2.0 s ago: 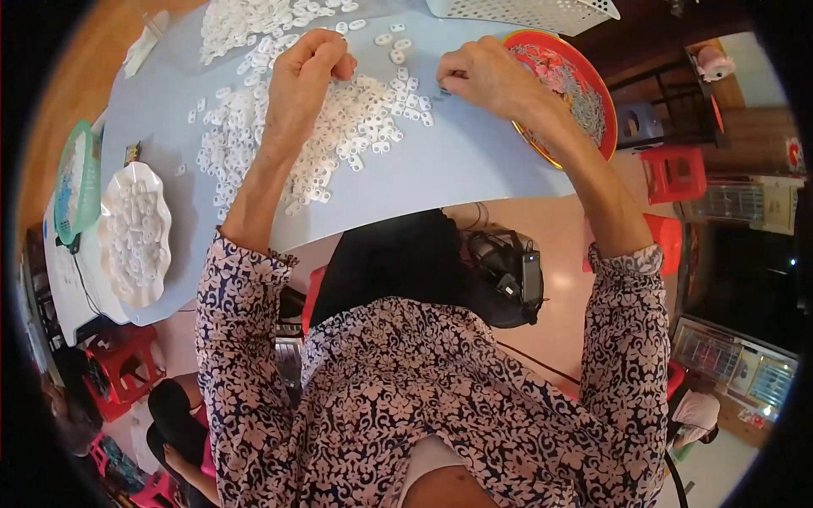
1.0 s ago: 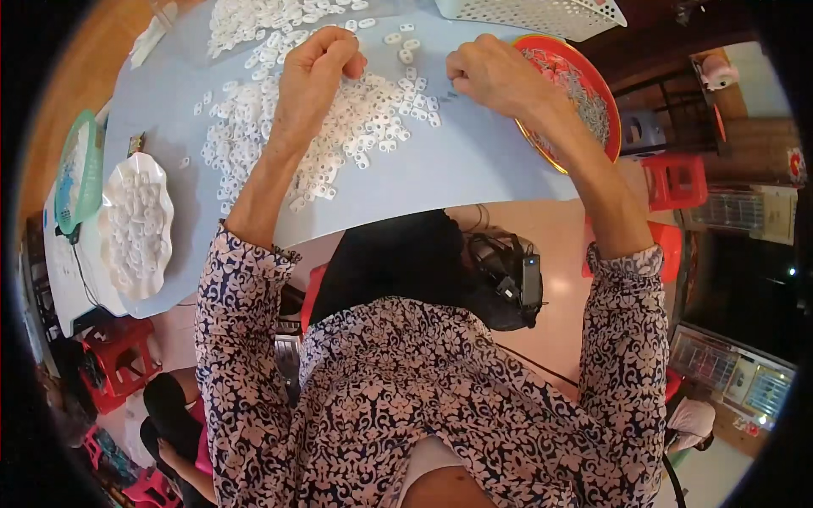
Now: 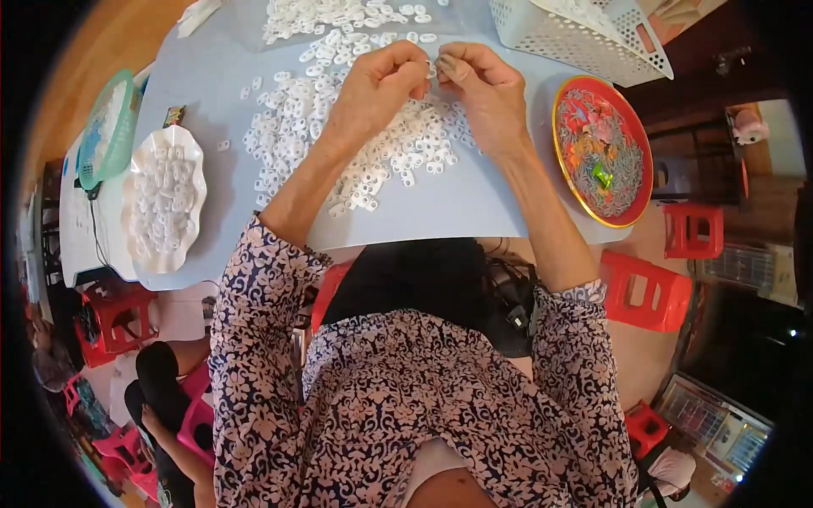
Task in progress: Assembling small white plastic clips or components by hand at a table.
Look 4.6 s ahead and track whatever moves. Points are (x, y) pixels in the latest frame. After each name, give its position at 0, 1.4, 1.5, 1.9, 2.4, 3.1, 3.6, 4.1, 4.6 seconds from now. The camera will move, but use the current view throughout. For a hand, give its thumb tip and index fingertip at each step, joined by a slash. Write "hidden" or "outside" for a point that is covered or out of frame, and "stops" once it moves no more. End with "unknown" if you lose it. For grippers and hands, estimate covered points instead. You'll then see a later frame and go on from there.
left hand: (420, 66)/(428, 77) (433, 74)/(439, 84) (435, 72)/(440, 81) (431, 71)/(438, 73) (429, 67)/(438, 70) (360, 43)/(359, 41) (380, 78)/(380, 69) (401, 56)/(413, 62) (412, 65)/(423, 70)
right hand: (448, 65)/(442, 53) (449, 67)/(441, 67) (448, 61)/(440, 65) (452, 56)/(441, 66) (445, 60)/(441, 66) (452, 56)/(446, 56) (438, 70)/(434, 68) stops

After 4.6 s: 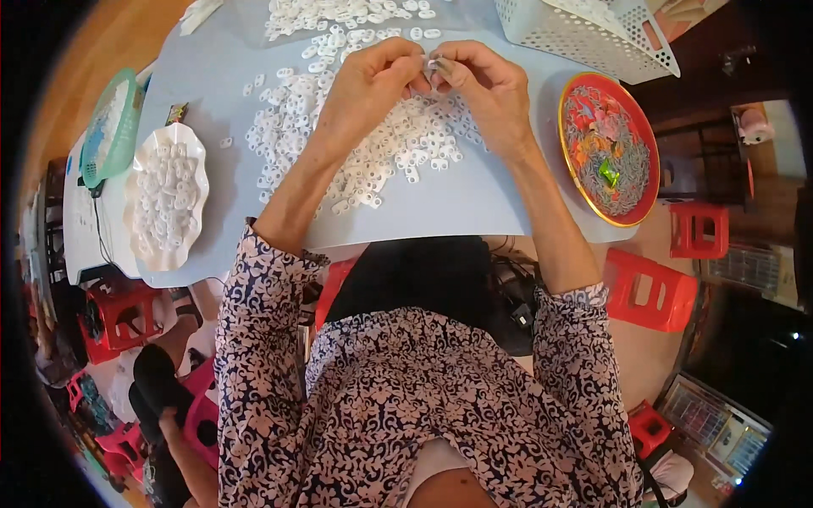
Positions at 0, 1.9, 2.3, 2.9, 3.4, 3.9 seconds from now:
left hand: (416, 60)/(428, 66) (419, 60)/(425, 59) (418, 53)/(426, 69) (410, 58)/(410, 84) (415, 70)/(409, 91) (419, 69)/(413, 91)
right hand: (444, 64)/(435, 60) (440, 71)/(442, 55) (442, 60)/(444, 47) (422, 85)/(425, 54) (424, 84)/(430, 67) (429, 81)/(434, 70)

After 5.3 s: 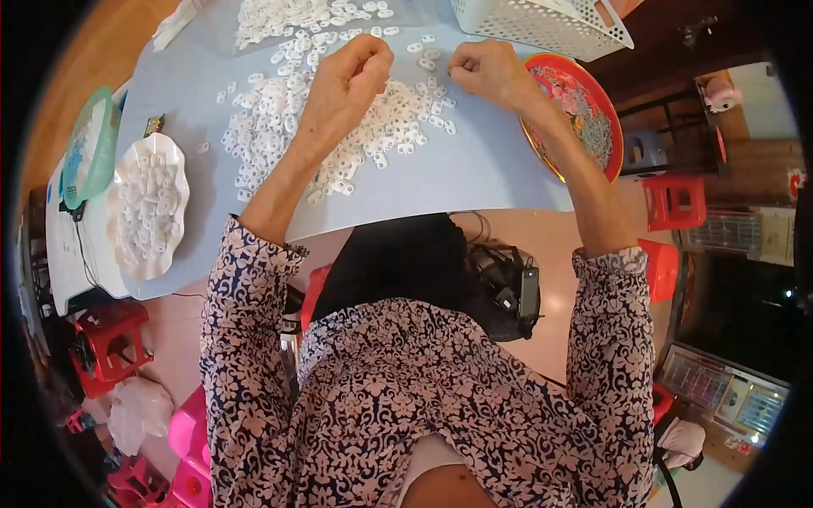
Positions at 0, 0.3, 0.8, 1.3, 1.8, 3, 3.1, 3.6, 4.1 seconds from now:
left hand: (385, 57)/(387, 65) (387, 61)/(391, 69) (392, 70)/(393, 67) (380, 58)/(388, 65) (374, 53)/(388, 67) (380, 57)/(395, 75) (382, 56)/(396, 77) (398, 71)/(403, 60) (398, 71)/(404, 68)
right hand: (458, 74)/(458, 71) (439, 72)/(433, 69) (410, 61)/(404, 59) (401, 53)/(393, 59) (396, 56)/(391, 59) (403, 62)/(402, 65) (406, 61)/(404, 66) (422, 66)/(420, 75) (416, 62)/(410, 72)

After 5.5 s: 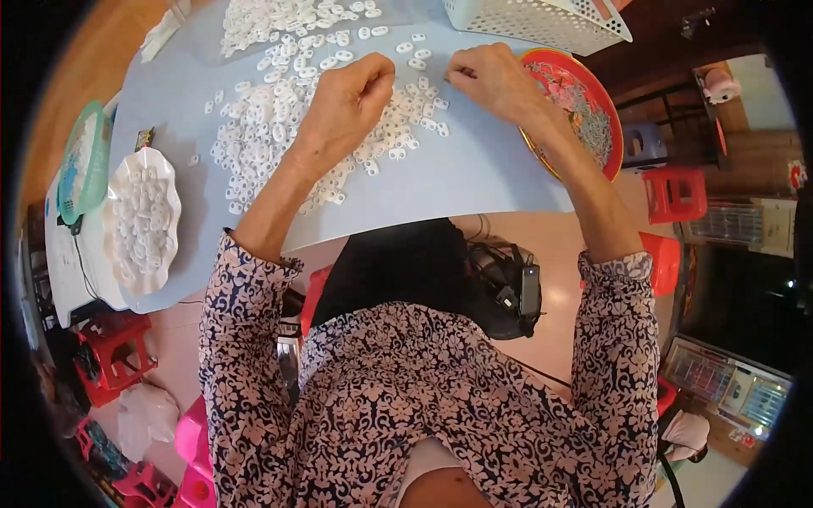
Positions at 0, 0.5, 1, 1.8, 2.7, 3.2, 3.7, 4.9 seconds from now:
left hand: (387, 81)/(388, 80) (409, 74)/(408, 70) (427, 68)/(425, 69) (402, 58)/(405, 62) (406, 67)/(404, 70) (413, 74)/(411, 70) (411, 59)/(412, 51) (337, 57)/(344, 58)
right hand: (461, 76)/(462, 78) (459, 71)/(462, 69) (454, 69)/(450, 57) (418, 58)/(411, 57) (460, 71)/(453, 56) (444, 67)/(441, 68) (426, 45)/(420, 61) (459, 71)/(458, 64)

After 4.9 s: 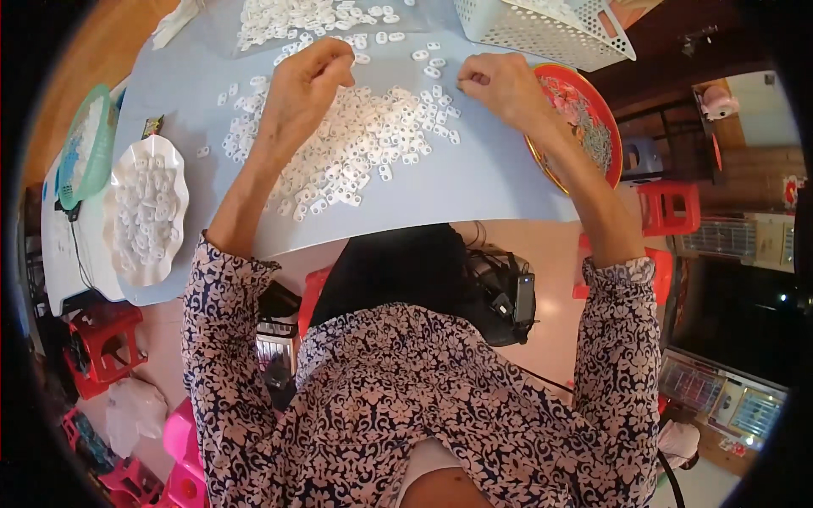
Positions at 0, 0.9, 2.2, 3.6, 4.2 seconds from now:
white oval plastic clip piece: (432, 72) (400, 73) (355, 58) (348, 66) (346, 70)
left hand: (351, 61)/(356, 63) (358, 74)/(362, 75) (347, 67)/(343, 68) (352, 72)/(349, 78) (338, 67)/(357, 73)
right hand: (465, 81)/(464, 74) (413, 75)/(409, 62) (363, 70)/(364, 60) (358, 76)/(360, 60) (367, 62)/(360, 51)

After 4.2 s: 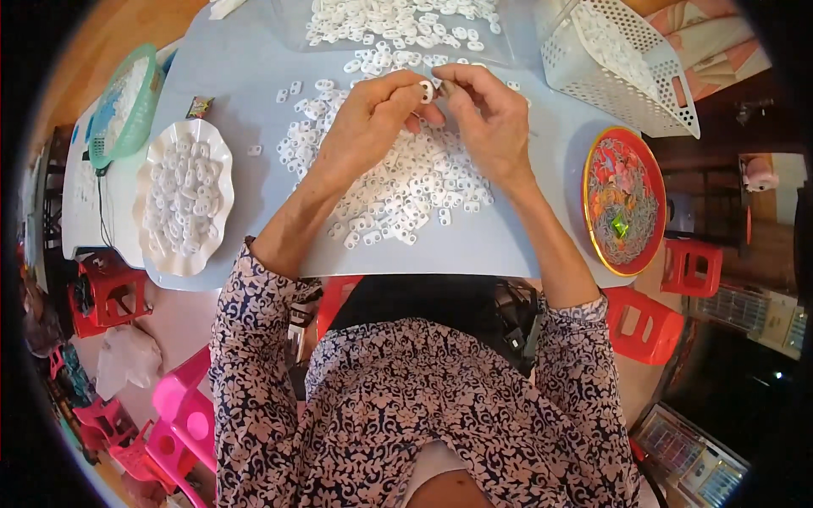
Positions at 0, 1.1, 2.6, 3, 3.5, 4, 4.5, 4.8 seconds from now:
white oval plastic clip piece: (426, 91) (437, 91) (464, 123) (460, 130) (445, 109) (431, 89) (425, 92) (426, 96)
left hand: (418, 88)/(435, 97) (429, 95)/(435, 102) (446, 129)/(448, 123) (448, 130)/(451, 124) (431, 131)/(418, 134) (421, 101)/(415, 108) (427, 102)/(428, 113) (423, 106)/(422, 116)
right hand: (448, 88)/(443, 75) (449, 89)/(442, 87) (421, 49)/(418, 42) (416, 55)/(418, 55) (450, 69)/(445, 68) (446, 95)/(440, 94) (483, 82)/(484, 85) (537, 106)/(537, 102)

